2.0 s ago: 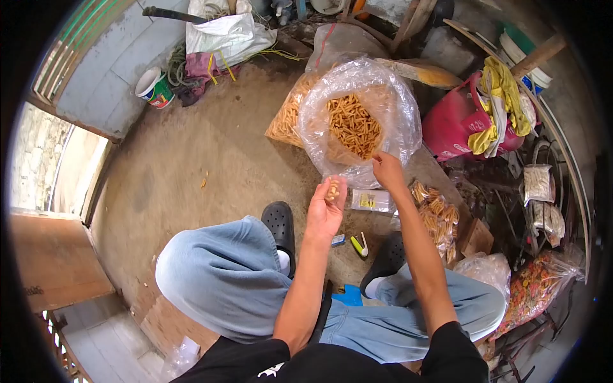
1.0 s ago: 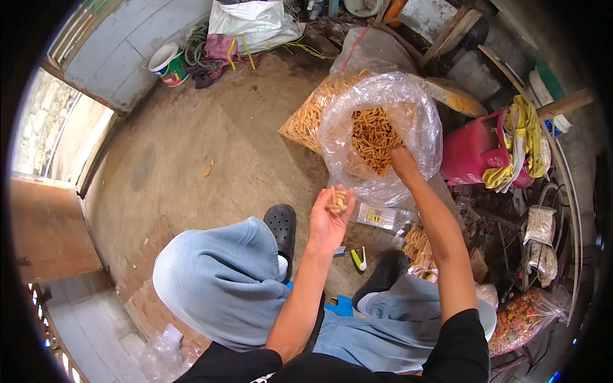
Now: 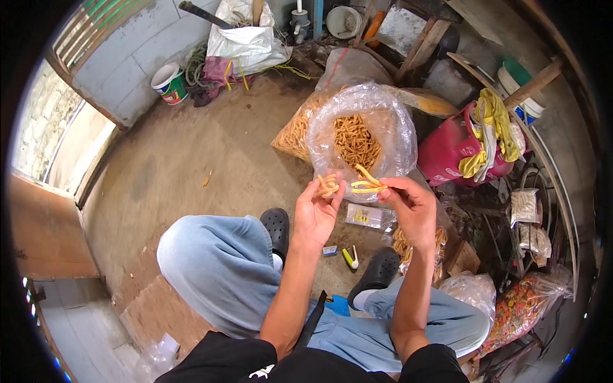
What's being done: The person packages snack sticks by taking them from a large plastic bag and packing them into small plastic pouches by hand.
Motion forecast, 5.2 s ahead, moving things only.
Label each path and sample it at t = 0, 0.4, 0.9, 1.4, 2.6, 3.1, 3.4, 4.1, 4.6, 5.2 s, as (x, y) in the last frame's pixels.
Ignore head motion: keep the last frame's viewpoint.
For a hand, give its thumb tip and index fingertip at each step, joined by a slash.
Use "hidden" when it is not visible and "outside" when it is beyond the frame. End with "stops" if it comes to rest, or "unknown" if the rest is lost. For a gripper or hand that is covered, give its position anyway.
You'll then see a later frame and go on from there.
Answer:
small clear plastic snack pouch: (329, 186) (334, 186) (330, 182) (333, 183) (350, 183) (350, 189) (341, 188) (349, 191) (351, 192) (344, 193)
bunch of yellow snack sticks: (367, 182) (355, 187) (355, 190) (355, 190) hidden hidden hidden hidden hidden hidden
left hand: (316, 180)/(327, 173) (319, 179)/(333, 171) (313, 179)/(328, 169) (315, 180)/(330, 169) (348, 189)/(328, 170) (326, 180)/(338, 173) (314, 178)/(330, 168) (324, 181)/(339, 167) (319, 177)/(337, 168) (324, 180)/(333, 176)
right hand: (385, 192)/(383, 181) (373, 202)/(375, 190) (373, 204)/(372, 191) (376, 202)/(373, 189) (383, 186)/(383, 183) (371, 191)/(371, 185) (370, 195)/(370, 185) (369, 197)/(370, 188) (376, 211)/(376, 201) (392, 201)/(392, 192)

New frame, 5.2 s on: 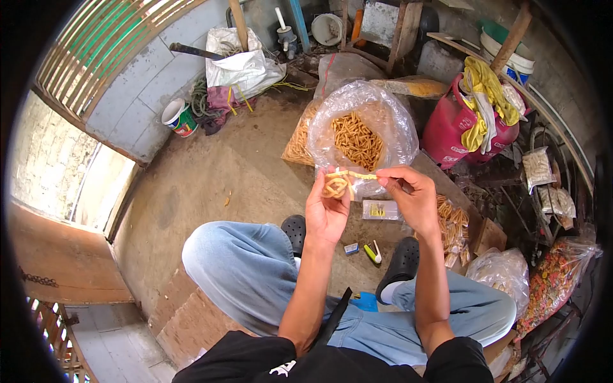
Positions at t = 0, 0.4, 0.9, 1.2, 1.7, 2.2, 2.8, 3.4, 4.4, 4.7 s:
small clear plastic snack pouch: (338, 184) (339, 184) (344, 187) (343, 187) (358, 193) stops
left hand: (318, 175)/(325, 170) (320, 176)/(328, 171) (325, 177)/(329, 168) (337, 179)/(334, 166) (343, 182)/(355, 183) (334, 178)/(344, 176) (331, 178)/(343, 178) (332, 179)/(341, 179) (343, 178)/(353, 176) (356, 184)/(353, 178)
right hand: (381, 181)/(379, 173) (382, 177)/(382, 170) (362, 185)/(362, 179) (362, 184)/(365, 175) (375, 183)/(372, 176) (383, 190)/(382, 185) (384, 196)/(382, 190) (380, 195)/(382, 192) (374, 179)/(377, 171) (371, 183)/(367, 175)

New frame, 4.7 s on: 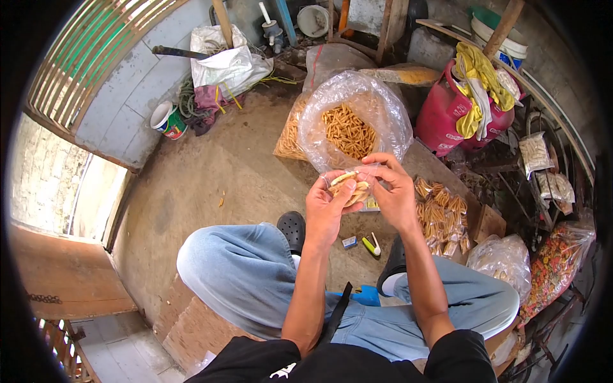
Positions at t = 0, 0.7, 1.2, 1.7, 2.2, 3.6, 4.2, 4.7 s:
small clear plastic snack pouch: (349, 187) (339, 178) (318, 177) (322, 179) (319, 177) (313, 177) (319, 174) (337, 182)
bunch of yellow snack sticks: hidden hidden hidden hidden hidden hidden (361, 136) (343, 166)
left hand: (350, 180)/(347, 173) (338, 178)/(335, 167) (317, 175)/(313, 167) (317, 174)/(315, 168) (298, 172)/(314, 167) (294, 174)/(304, 169) (295, 171)/(308, 164) (312, 175)/(326, 165)
right hand: (365, 178)/(361, 169) (359, 181)/(355, 169) (384, 153)/(380, 144) (369, 151)/(366, 146) (361, 148)/(354, 142) (371, 141)/(372, 144) (374, 133)/(370, 128) (365, 171)/(362, 158)

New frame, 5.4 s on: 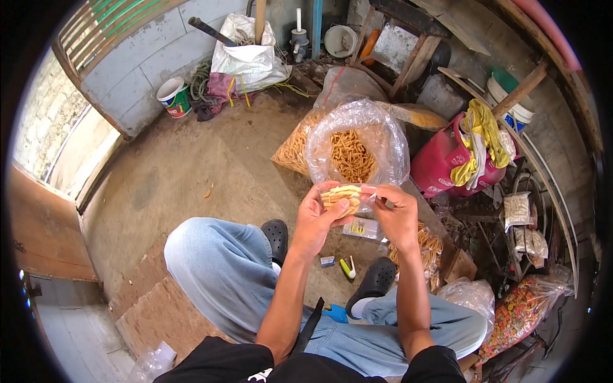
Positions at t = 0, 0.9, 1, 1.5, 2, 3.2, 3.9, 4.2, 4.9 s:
small clear plastic snack pouch: (343, 199) (343, 203) (344, 202) (323, 197) (320, 192) (337, 199) (340, 198) (335, 199) (320, 196)
left hand: (343, 199)/(339, 184) (350, 206)/(344, 193) (343, 200)/(342, 190) (310, 185)/(319, 181) (313, 183)/(316, 180) (320, 186)/(332, 186) (340, 194)/(337, 187) (340, 195)/(336, 186) (305, 185)/(314, 180)
right hand: (367, 199)/(365, 187) (363, 201)/(360, 189) (367, 196)/(363, 185) (401, 171)/(387, 168) (368, 179)/(366, 174) (376, 190)/(375, 183) (359, 200)/(351, 189) (353, 201)/(341, 196) (374, 169)/(371, 168)

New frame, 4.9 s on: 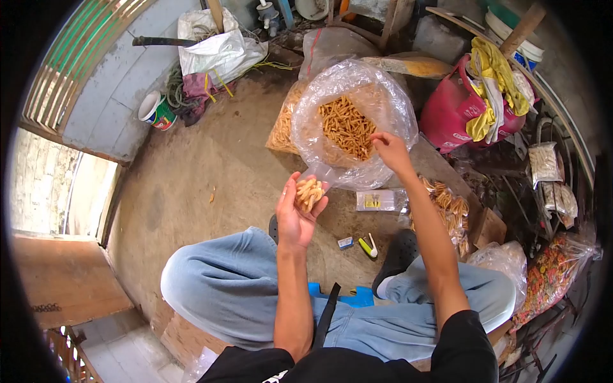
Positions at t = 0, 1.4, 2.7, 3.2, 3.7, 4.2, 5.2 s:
small clear plastic snack pouch: (309, 191) (321, 202) (318, 207) (322, 210) (321, 215) (319, 212) (324, 210)
bunch of yellow snack sticks: hidden (353, 176) (335, 188) (333, 195) hidden hidden hidden
left hand: (289, 183)/(300, 174) (303, 205)/(305, 181) (302, 203)/(308, 182) (304, 205)/(310, 186) (324, 218)/(319, 194) (322, 211)/(315, 188) (333, 213)/(330, 189)
right hand: (375, 139)/(371, 138) (366, 182)/(368, 167) (353, 198)/(357, 186) (354, 206)/(353, 192) (343, 209)/(339, 194) (346, 201)/(342, 192) (350, 202)/(345, 192)

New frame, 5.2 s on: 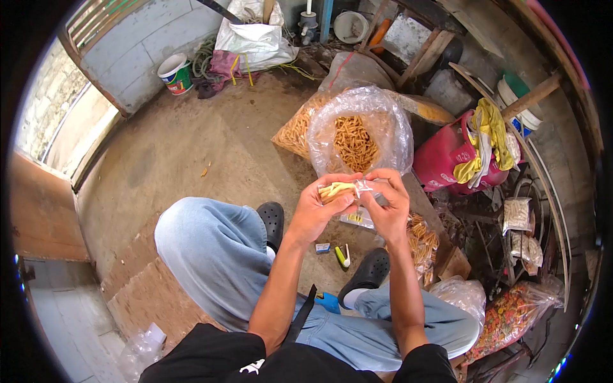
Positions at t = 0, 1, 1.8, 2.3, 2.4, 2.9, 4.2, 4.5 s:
small clear plastic snack pouch: (341, 193) (336, 185) (354, 202) (351, 199) (350, 199) (352, 205) (354, 203) (355, 208)
left hand: (350, 196)/(350, 178) (328, 176)/(336, 162) (348, 186)/(352, 186) (341, 180)/(345, 180) (341, 180)/(345, 180) (346, 186)/(351, 188) (347, 182)/(348, 185) (349, 183)/(353, 183)

